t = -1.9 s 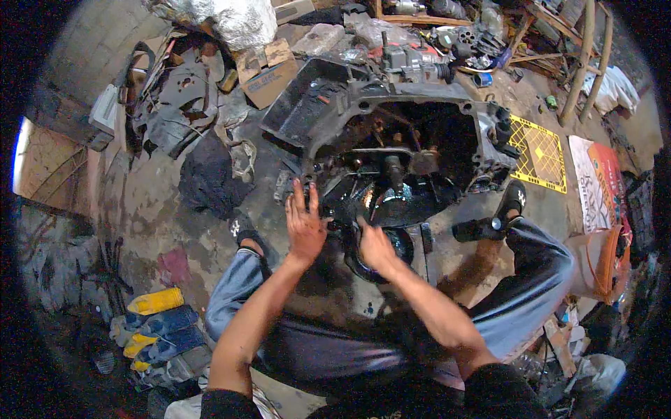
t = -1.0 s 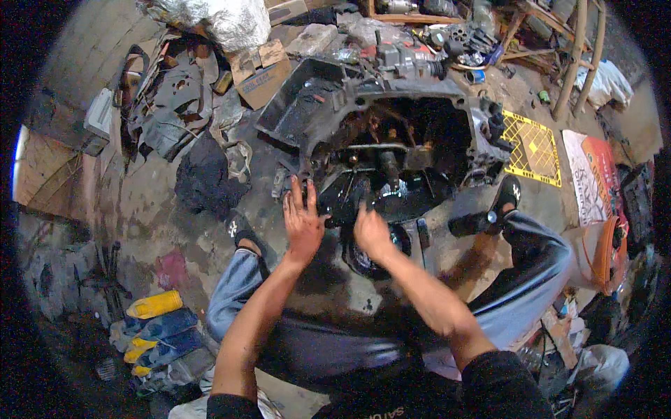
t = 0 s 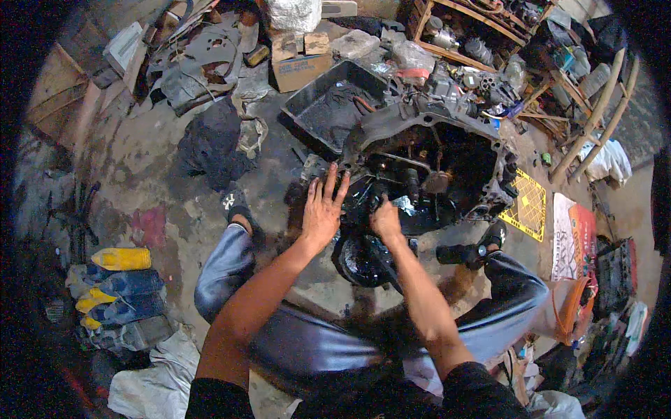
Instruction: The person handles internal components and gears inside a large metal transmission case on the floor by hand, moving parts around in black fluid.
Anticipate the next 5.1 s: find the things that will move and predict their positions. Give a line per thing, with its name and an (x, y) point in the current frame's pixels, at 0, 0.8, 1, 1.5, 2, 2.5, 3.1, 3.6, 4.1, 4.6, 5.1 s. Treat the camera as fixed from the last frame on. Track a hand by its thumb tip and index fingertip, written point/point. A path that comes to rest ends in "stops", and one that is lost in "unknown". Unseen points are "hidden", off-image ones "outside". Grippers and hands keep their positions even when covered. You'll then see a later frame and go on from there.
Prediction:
black oily cleaning brush: (377, 197) (369, 191) (355, 211) (361, 202) (373, 195) (366, 194) (374, 196) (371, 217) (373, 228) (379, 204) (375, 209)
right hand: (374, 214)/(380, 196) (366, 210)/(366, 199) (361, 226)/(362, 208) (356, 224)/(358, 221) (369, 217)/(367, 201) (363, 223)/(363, 202) (369, 219)/(370, 204) (379, 216)/(373, 212) (383, 206)/(371, 210) (376, 210)/(370, 208) (378, 220)/(385, 201)

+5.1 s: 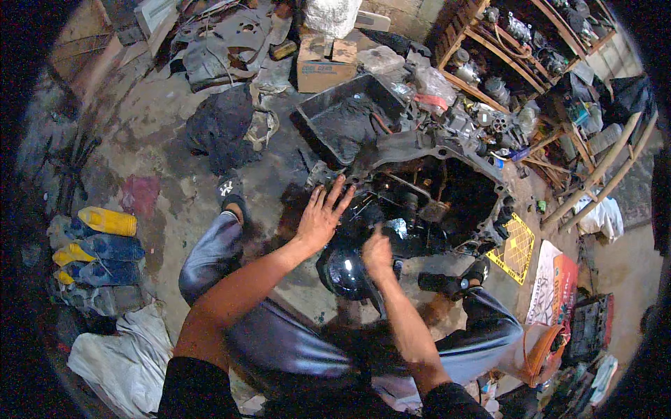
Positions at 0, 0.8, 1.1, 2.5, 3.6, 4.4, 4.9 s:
black oily cleaning brush: (374, 225) (372, 229) (369, 222) (373, 213) (353, 224) (355, 230) (363, 215)
right hand: (375, 236)/(386, 220) (373, 239)/(384, 225) (366, 234)/(373, 231) (368, 231)/(371, 210) (360, 234)/(362, 219) (361, 241)/(365, 224) (360, 234)/(365, 221)

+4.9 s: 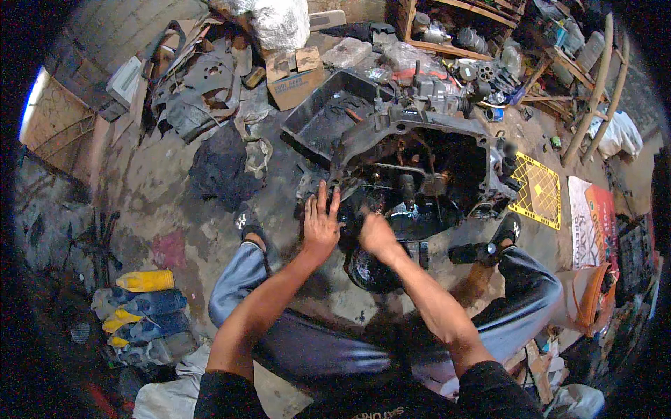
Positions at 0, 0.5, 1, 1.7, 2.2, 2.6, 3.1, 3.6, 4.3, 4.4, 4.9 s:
black oily cleaning brush: (362, 211) (377, 220) (377, 205) (372, 208) (381, 206) (377, 211) (377, 214) (365, 219) (368, 222) (384, 211) (373, 216)
right hand: (364, 230)/(365, 216) (381, 236)/(381, 225) (362, 218)/(366, 200) (371, 227)/(376, 203) (381, 219)/(388, 196) (382, 229)/(385, 207) (373, 227)/(377, 206) (368, 236)/(373, 214) (371, 239)/(373, 215) (381, 225)/(386, 200) (375, 233)/(377, 213)

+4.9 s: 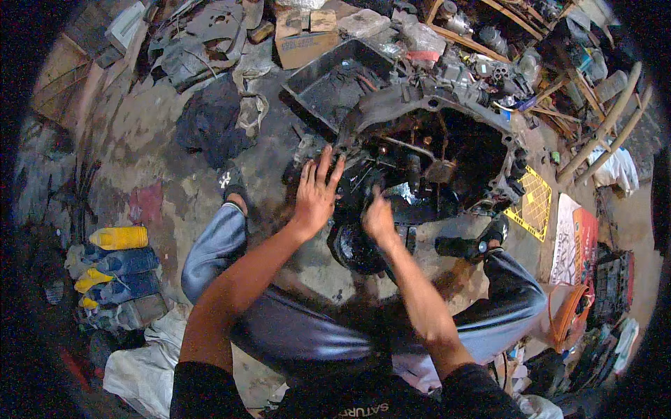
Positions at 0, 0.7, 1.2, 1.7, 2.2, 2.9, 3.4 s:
black oily cleaning brush: (372, 192) (372, 219) (382, 206) (351, 207) (374, 189) (365, 205) (351, 198)
right hand: (372, 210)/(377, 190) (376, 202)/(364, 204) (385, 194)/(375, 197) (353, 221)/(358, 200) (380, 200)/(374, 177) (373, 216)/(367, 194) (350, 207)/(355, 183)

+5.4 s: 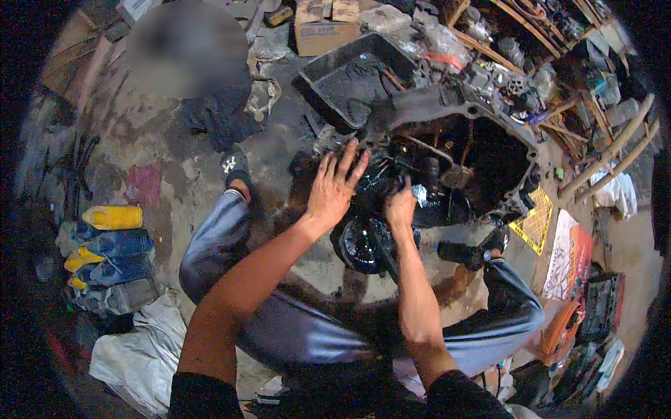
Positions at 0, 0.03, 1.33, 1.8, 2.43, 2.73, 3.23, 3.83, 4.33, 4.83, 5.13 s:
black oily cleaning brush: (396, 185) (395, 183) (393, 201) (372, 213) (361, 219) (362, 226) (384, 237) (385, 228) (401, 234) (380, 216) (400, 196)
left hand: (352, 190)/(365, 154) (353, 190)/(367, 154) (354, 188)/(366, 151) (351, 187)/(364, 152) (343, 183)/(361, 152) (333, 180)/(366, 155) (341, 184)/(361, 150) (355, 194)/(358, 147) (361, 193)/(366, 149) (353, 195)/(361, 151) (359, 191)/(368, 150)
right hand: (389, 200)/(401, 181) (393, 197)/(405, 180) (394, 212)/(398, 192) (378, 218)/(382, 198) (360, 236)/(366, 217) (367, 232)/(368, 229) (380, 234)/(373, 230) (390, 234)/(381, 226) (404, 232)/(398, 223) (386, 226)/(384, 223) (406, 208)/(406, 196)

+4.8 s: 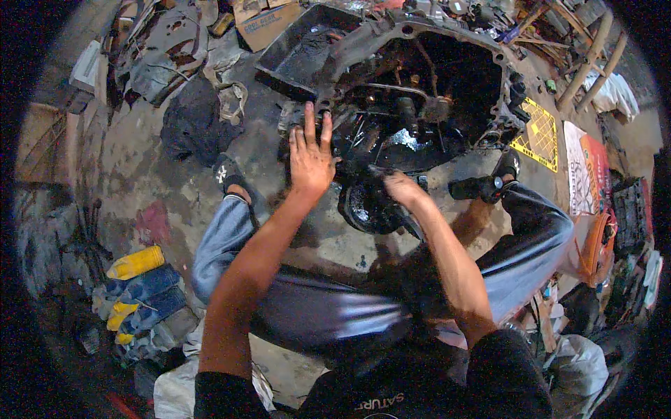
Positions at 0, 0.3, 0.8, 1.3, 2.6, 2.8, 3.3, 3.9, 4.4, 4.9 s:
black oily cleaning brush: (376, 173) (389, 146) (383, 137) (367, 166) (377, 166) (377, 169) (384, 166) (378, 161) (373, 172) (367, 178)
left hand: (339, 160)/(327, 115) (342, 154)/(332, 111) (342, 155)/(334, 113) (338, 155)/(329, 115) (338, 154)/(330, 113) (327, 153)/(324, 116) (331, 156)/(319, 116) (338, 155)/(329, 114) (332, 152)/(325, 115) (334, 158)/(322, 116)
right hand: (385, 181)/(383, 179) (398, 156)/(395, 145) (388, 148)/(384, 144) (374, 180)/(370, 155) (383, 180)/(377, 171) (383, 183)/(380, 178) (387, 172)/(377, 167) (391, 187)/(389, 169) (377, 180)/(382, 174) (370, 184)/(370, 173)

